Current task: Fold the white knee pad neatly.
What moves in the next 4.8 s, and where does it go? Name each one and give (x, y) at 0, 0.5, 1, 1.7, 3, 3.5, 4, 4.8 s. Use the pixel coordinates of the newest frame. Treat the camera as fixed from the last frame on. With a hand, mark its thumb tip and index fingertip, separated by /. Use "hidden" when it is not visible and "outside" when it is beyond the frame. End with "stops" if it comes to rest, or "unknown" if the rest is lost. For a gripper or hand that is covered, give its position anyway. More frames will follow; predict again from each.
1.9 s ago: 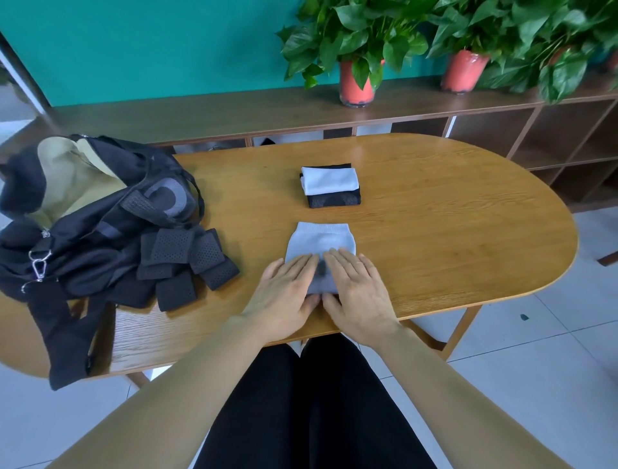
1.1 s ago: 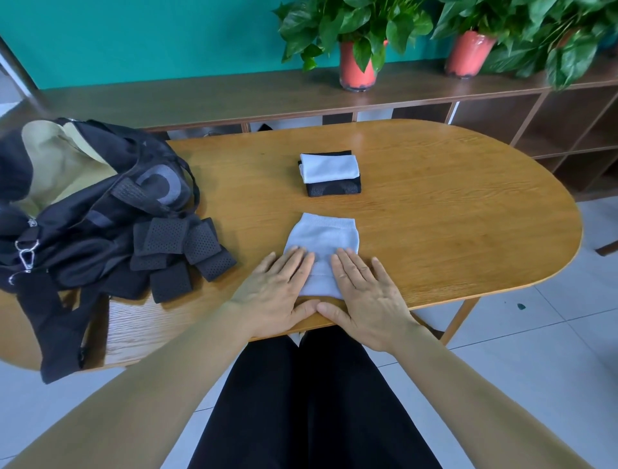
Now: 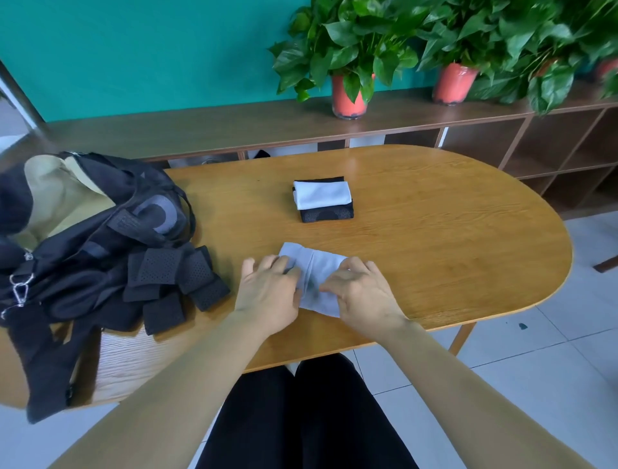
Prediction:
white knee pad: (313, 278) (308, 284) (307, 283) (306, 298) (306, 300) (309, 310) (309, 301) (306, 304)
left hand: (297, 282)/(300, 272) (274, 269)/(301, 244) (300, 343)/(300, 310) (293, 309)/(274, 324) (301, 348)/(307, 298) (289, 319)/(278, 332) (285, 285)/(271, 294) (310, 317)/(303, 275)
right hand: (347, 304)/(329, 302) (343, 308)/(334, 309) (336, 349)/(326, 306) (337, 302)/(346, 314) (329, 336)/(323, 291) (345, 313)/(349, 324) (338, 282)/(346, 291) (311, 307)/(310, 280)

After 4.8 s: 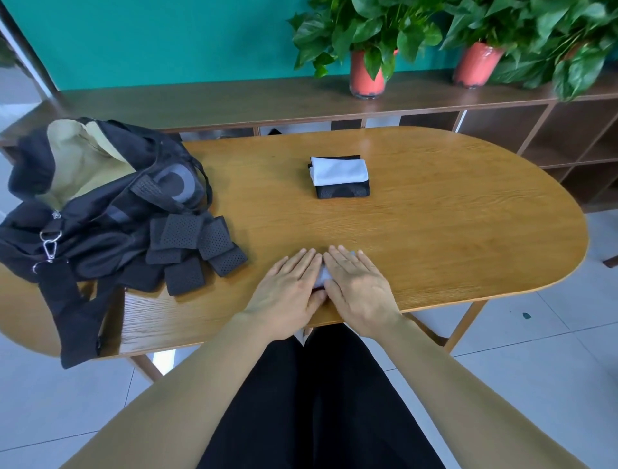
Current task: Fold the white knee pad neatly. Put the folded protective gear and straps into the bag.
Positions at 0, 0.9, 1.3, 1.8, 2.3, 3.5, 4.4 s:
white knee pad: (323, 274) (330, 258) (343, 221) (341, 205) (331, 213) (385, 205) (397, 197)
folded white knee pad: (339, 171) (339, 171) (339, 171) (339, 171) (337, 171) (378, 167) (380, 166)
folded black pad: (343, 190) (343, 190) (343, 190) (343, 190) (331, 190) (374, 187) (386, 182)
left hand: (326, 286)/(320, 247) (325, 275)/(324, 242) (339, 232)/(336, 205) (333, 193)/(321, 165) (322, 187)/(316, 167) (364, 197)/(357, 174) (144, 232)/(137, 243)
right hand: (328, 276)/(327, 252) (341, 260)/(337, 236) (358, 239)/(359, 224) (353, 208)/(352, 188) (330, 191)/(336, 167) (380, 183)/(380, 161) (172, 234)/(200, 198)

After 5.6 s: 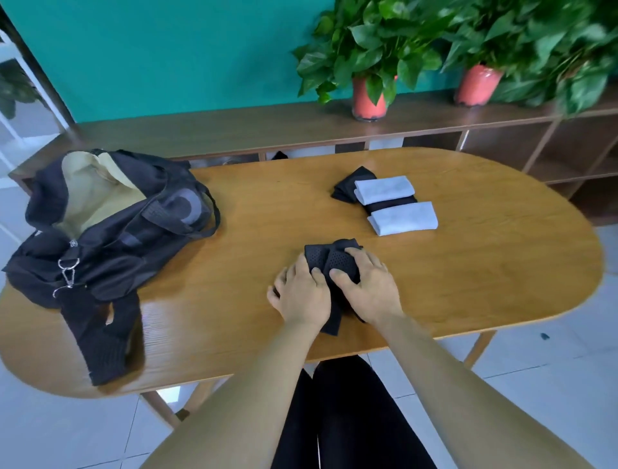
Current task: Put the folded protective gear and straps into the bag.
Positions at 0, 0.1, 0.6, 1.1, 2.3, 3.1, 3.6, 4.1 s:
black duffel bag: (108, 224) (108, 224) (108, 224) (108, 224) (132, 227) (242, 245) (253, 259) (264, 264)
pile of folded black straps: (333, 278) (349, 278) (387, 271) (385, 274) (393, 263) stops
left hand: (310, 267)/(301, 251) (328, 264)/(320, 249) (366, 258)/(356, 243) (328, 239)/(317, 226) (116, 250)/(122, 229) (269, 278)/(265, 269) (187, 204)/(182, 167) (172, 209)/(182, 159)
right hand: (334, 268)/(346, 247) (353, 266)/(364, 247) (394, 262)/(405, 245) (397, 245)/(414, 224) (166, 233)/(135, 191) (297, 241)/(285, 243) (260, 191)/(249, 165) (272, 165)/(276, 163)

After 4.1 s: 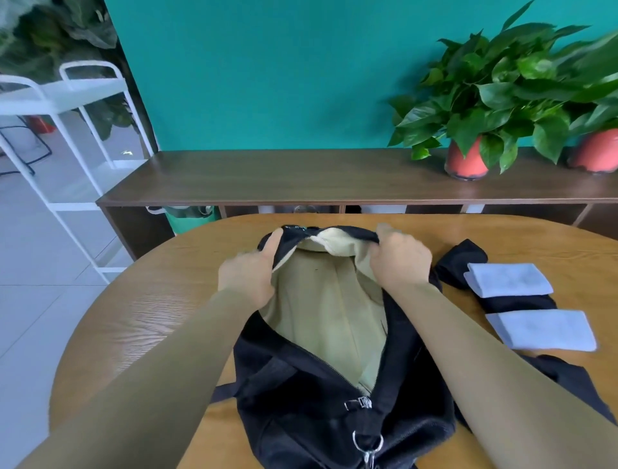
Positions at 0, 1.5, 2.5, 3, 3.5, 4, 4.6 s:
black duffel bag: (340, 343) (348, 352) (345, 348) (345, 351) (353, 347) stops
folded black strap: hidden hidden (587, 398) (473, 350) (304, 294) (300, 287) (296, 281)
left hand: (257, 277)/(276, 221) (284, 323)/(306, 244) (314, 338)/(336, 268) (269, 296)/(285, 281) (262, 301)/(284, 255) (261, 313)/(284, 255) (261, 313)/(284, 254)
right hand: (379, 240)/(383, 237) (385, 302)/(392, 256) (589, 464)/(574, 430) (491, 355)/(471, 338) (321, 329)/(311, 319) (307, 317)/(305, 294) (310, 295)/(304, 269)

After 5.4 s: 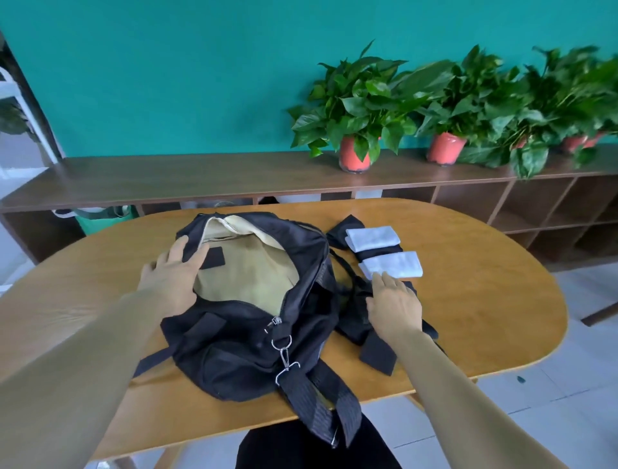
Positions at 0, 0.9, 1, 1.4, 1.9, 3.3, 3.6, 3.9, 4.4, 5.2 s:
folded black strap: (377, 293) (342, 259) (317, 251) (231, 248) (236, 250) stops
folded black strap: hidden hidden hidden hidden hidden (371, 305) (377, 302) (370, 273) (214, 263) (207, 272)
left hand: (182, 288)/(205, 239) (185, 279)/(203, 232) (184, 276)/(201, 230) (182, 270)/(198, 225) (185, 271)/(199, 225) (206, 291)/(231, 244) (189, 288)/(214, 239) (176, 284)/(200, 235) (187, 274)/(195, 235) (185, 272)/(200, 237)
right hand: (370, 292)/(376, 269) (350, 254)/(343, 262) (323, 246)/(315, 254) (249, 278)/(239, 270) (239, 261)/(235, 253) (373, 322)/(362, 304) (388, 338)/(374, 322) (375, 292)/(364, 276) (225, 279)/(220, 256) (219, 274)/(211, 260)

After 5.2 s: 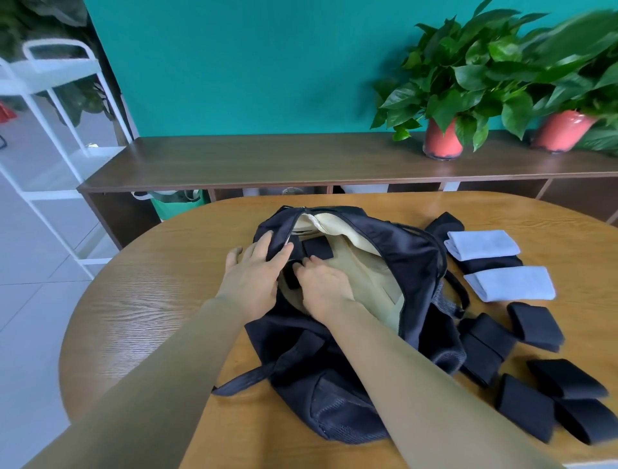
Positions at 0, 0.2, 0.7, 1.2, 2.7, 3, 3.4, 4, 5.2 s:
folded black strap: (479, 362) (479, 362) (479, 362) (481, 362) (328, 273) (328, 272) (324, 265) (337, 271) (337, 271)
folded black strap: (492, 335) (492, 335) (492, 335) (492, 335) (492, 335) (492, 335) (492, 335) (492, 335) (512, 292)
left hand: (273, 275)/(290, 236) (278, 274)/(297, 232) (338, 282)/(366, 238) (342, 294)/(368, 247) (273, 280)/(288, 237) (275, 281)/(288, 239) (272, 283)/(287, 241) (308, 286)/(332, 240) (278, 282)/(295, 232)
right hand: (308, 279)/(297, 261) (333, 275)/(321, 266) (513, 336)/(514, 343) (471, 363)/(479, 353) (336, 281)/(329, 281) (349, 286)/(336, 281) (344, 279)/(330, 279) (408, 291)/(399, 274) (516, 286)/(488, 264)

